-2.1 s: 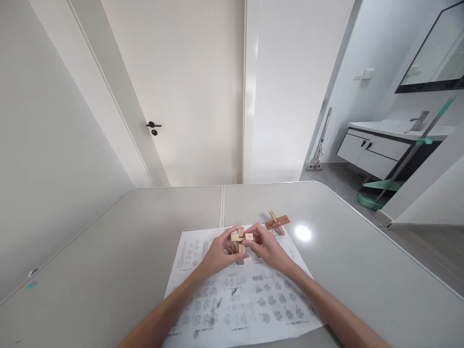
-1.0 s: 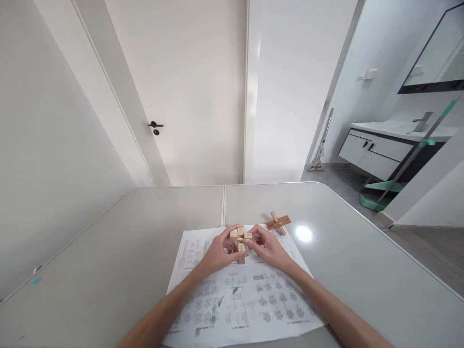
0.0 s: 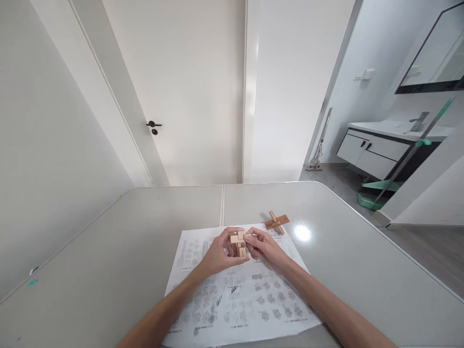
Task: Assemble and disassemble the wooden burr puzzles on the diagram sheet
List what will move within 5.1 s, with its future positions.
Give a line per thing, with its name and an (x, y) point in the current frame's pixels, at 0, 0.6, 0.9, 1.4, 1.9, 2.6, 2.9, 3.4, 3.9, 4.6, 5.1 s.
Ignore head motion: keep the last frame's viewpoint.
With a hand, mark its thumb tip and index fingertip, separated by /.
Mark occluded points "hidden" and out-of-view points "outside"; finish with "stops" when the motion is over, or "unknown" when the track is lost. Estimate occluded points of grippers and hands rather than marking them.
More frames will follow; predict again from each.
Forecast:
light wooden burr puzzle: (238, 240) (225, 225) (227, 226) (227, 227) (229, 229) (232, 232) (233, 234) (234, 237) stops
light notched wooden piece: (240, 254) (240, 254) (239, 250) (246, 231) (249, 229) (243, 234) (243, 235) (243, 238) hidden hidden hidden
left hand: (249, 259)/(244, 234) (235, 232)/(227, 219) (237, 234)/(228, 219) (237, 236)/(229, 220) (239, 240)/(231, 223) (241, 244)/(232, 225) (240, 248)/(235, 225) (240, 250)/(237, 228) (243, 254)/(239, 232) stops
right hand: (247, 235)/(249, 243) (240, 247)/(243, 238) (236, 268)/(233, 239) (240, 242)/(246, 223) (243, 237)/(251, 224) (245, 238)/(241, 234) (243, 240)/(242, 235) (245, 242)/(242, 238) stops

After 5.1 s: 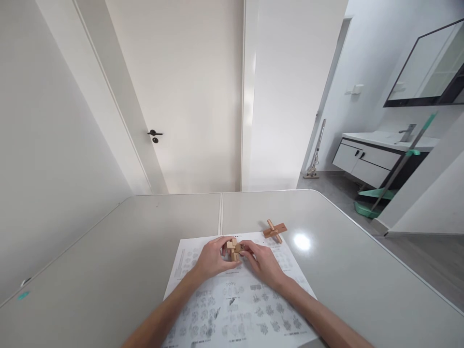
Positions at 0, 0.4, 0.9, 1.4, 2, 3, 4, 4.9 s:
light wooden burr puzzle: (233, 248) (233, 250) (235, 245) (234, 251) (256, 227) stops
left hand: (239, 263)/(237, 244) (240, 264)/(239, 245) (243, 261)/(239, 238) (241, 268)/(240, 241) (232, 241)/(232, 236) stops
right hand: (245, 251)/(239, 247) (243, 253)/(237, 247) (244, 245)/(241, 245) (243, 247)/(247, 260) (251, 232)/(251, 238) (247, 235)/(247, 244) (250, 232)/(253, 238) (263, 224)/(266, 241)

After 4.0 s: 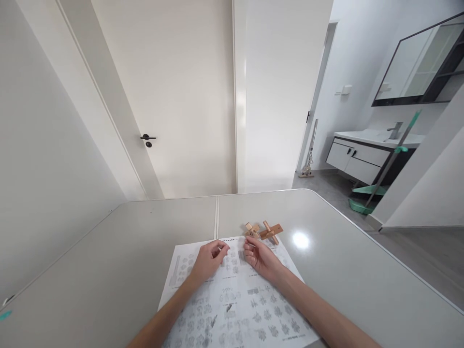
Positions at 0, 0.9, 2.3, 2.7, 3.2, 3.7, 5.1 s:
brown wooden cross puzzle: (271, 232) (271, 232) (269, 227) (246, 237) (237, 246) (231, 250) (230, 262)
left hand: (230, 246)/(228, 253) (230, 246)/(228, 254) (229, 246)/(228, 253) (225, 244)/(231, 247) (227, 245)/(230, 254) (235, 266)/(233, 235) (235, 283)/(237, 250)
right hand: (246, 236)/(250, 241) (260, 227)/(263, 245) (265, 225)/(265, 242) (240, 249)/(248, 265) (235, 255)/(239, 267) (234, 260)/(238, 270) (237, 260)/(234, 259)

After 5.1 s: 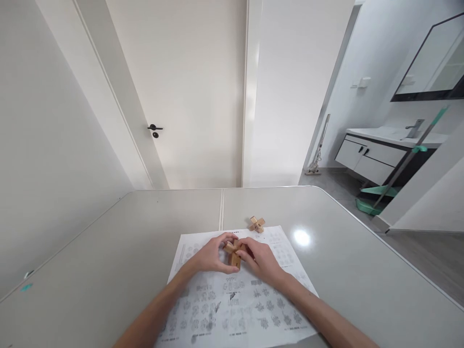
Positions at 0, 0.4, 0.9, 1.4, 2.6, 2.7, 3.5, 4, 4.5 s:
brown wooden cross puzzle: (234, 252) (232, 252) (230, 250) (231, 249) (231, 246) (231, 246) (230, 245) (231, 241) (229, 245)
left hand: (238, 272)/(241, 241) (232, 276)/(235, 243) (230, 270)/(231, 240) (232, 268)/(235, 239) (230, 262)/(233, 235) (230, 261)/(232, 233) (206, 243)/(205, 225) (220, 255)/(222, 217) (230, 265)/(235, 230)
right hand: (241, 250)/(238, 249) (239, 254)/(239, 249) (241, 249)/(238, 253) (240, 248)/(240, 252) (246, 245)/(246, 250) (246, 245)/(246, 250) (245, 245)/(244, 249) (243, 240)/(243, 246) (242, 242)/(244, 250)

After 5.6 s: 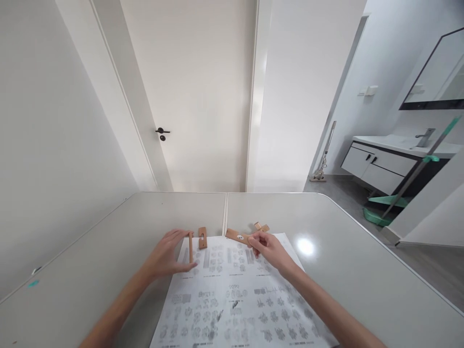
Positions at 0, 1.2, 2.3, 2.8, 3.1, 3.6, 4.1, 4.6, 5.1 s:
light wooden burr puzzle: (261, 228) (261, 228) (260, 230) (237, 244) (236, 251) (238, 252) (238, 249) (238, 243) (240, 239)
brown wooden cross puzzle: (238, 237) (202, 237) stops
brown slotted wooden slat: (202, 238) (196, 241) stops
left hand: (195, 263)/(196, 235) (200, 252)/(200, 230) (237, 252)/(240, 246) (238, 253)/(237, 237) (239, 263)/(238, 242) (244, 268)/(240, 243) (245, 264)/(240, 242) (241, 250)/(241, 240) (235, 241)/(238, 242)
right hand: (247, 238)/(251, 248) (206, 244)/(208, 244) (260, 233)/(262, 234) (243, 244)/(247, 249) (243, 258)/(241, 265) (241, 261)/(241, 259) (242, 258)/(242, 242) (237, 256)/(235, 235) (240, 252)/(238, 235)

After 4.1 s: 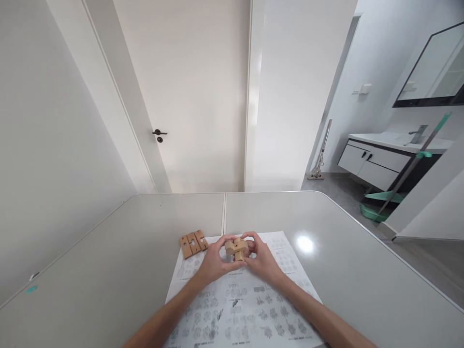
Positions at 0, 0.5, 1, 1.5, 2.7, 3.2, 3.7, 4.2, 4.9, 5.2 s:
light wooden burr puzzle: (237, 248) (237, 243) (238, 238) (228, 233) (234, 242) (235, 242) (237, 249) (233, 252) (218, 234) (216, 232)
left hand: (245, 263)/(239, 242) (240, 249)/(240, 239) (234, 240)/(237, 241) (223, 230)/(226, 237) (233, 250)/(239, 251) (237, 248)/(230, 249) (232, 253)/(228, 243) (242, 265)/(237, 239) (223, 239)/(221, 226) (224, 241)/(217, 224)
right hand: (241, 257)/(241, 241) (236, 255)/(234, 234) (239, 251)/(237, 234) (238, 260)/(239, 241) (244, 244)/(240, 242) (240, 251)/(243, 250) (252, 238)/(253, 248) (244, 246)/(237, 248) stops

